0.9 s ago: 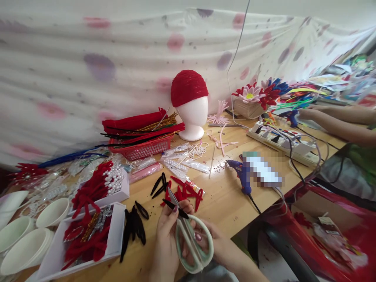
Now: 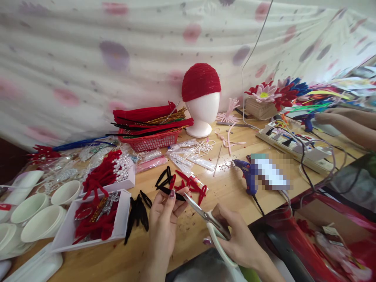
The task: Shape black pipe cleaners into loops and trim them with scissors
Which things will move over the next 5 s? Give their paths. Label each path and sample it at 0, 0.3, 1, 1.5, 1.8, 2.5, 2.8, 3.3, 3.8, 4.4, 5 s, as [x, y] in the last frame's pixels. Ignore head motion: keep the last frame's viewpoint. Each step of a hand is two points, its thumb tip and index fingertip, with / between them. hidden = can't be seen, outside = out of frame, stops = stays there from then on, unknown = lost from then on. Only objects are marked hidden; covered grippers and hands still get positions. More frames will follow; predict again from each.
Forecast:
white-handled scissors: [209, 220] [207, 220] [210, 221] [209, 225] [204, 220] [205, 216] [208, 216] [215, 213] [210, 207] [219, 231] [218, 230]
black pipe cleaner loop: [172, 193] [171, 194] [171, 195] [173, 194] [172, 193] [177, 195] [176, 195] [173, 195] [179, 200] [165, 193] [178, 198]
left hand: [176, 191]/[174, 192] [176, 191]/[173, 194] [174, 192]/[172, 194] [175, 192]/[174, 195] [176, 192]/[173, 194] [181, 199]/[182, 193] [179, 199]/[179, 195] [176, 196]/[177, 192] [181, 197]/[182, 192] [172, 192]/[170, 191] [185, 196]/[182, 194]
right hand: [199, 240]/[218, 229] [200, 238]/[219, 230] [201, 240]/[221, 231] [208, 243]/[212, 232] [194, 235]/[213, 231] [210, 224]/[212, 226] [206, 224]/[215, 228] [206, 221]/[219, 224] [210, 215]/[214, 214] [215, 249]/[228, 239] [213, 252]/[229, 237]

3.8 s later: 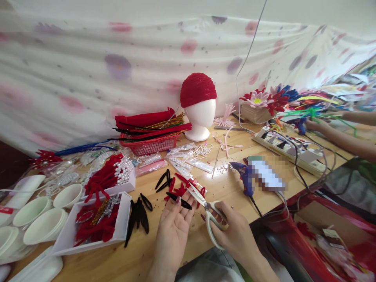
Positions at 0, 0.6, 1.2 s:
white-handled scissors: [209, 208] [217, 230] [217, 229]
black pipe cleaner loop: [179, 201] [166, 193] [177, 197]
left hand: [180, 198]/[181, 192] [172, 191]/[170, 192] [184, 196]/[181, 195]
right hand: [208, 216]/[213, 215] [213, 247]/[226, 238] [211, 250]/[227, 236]

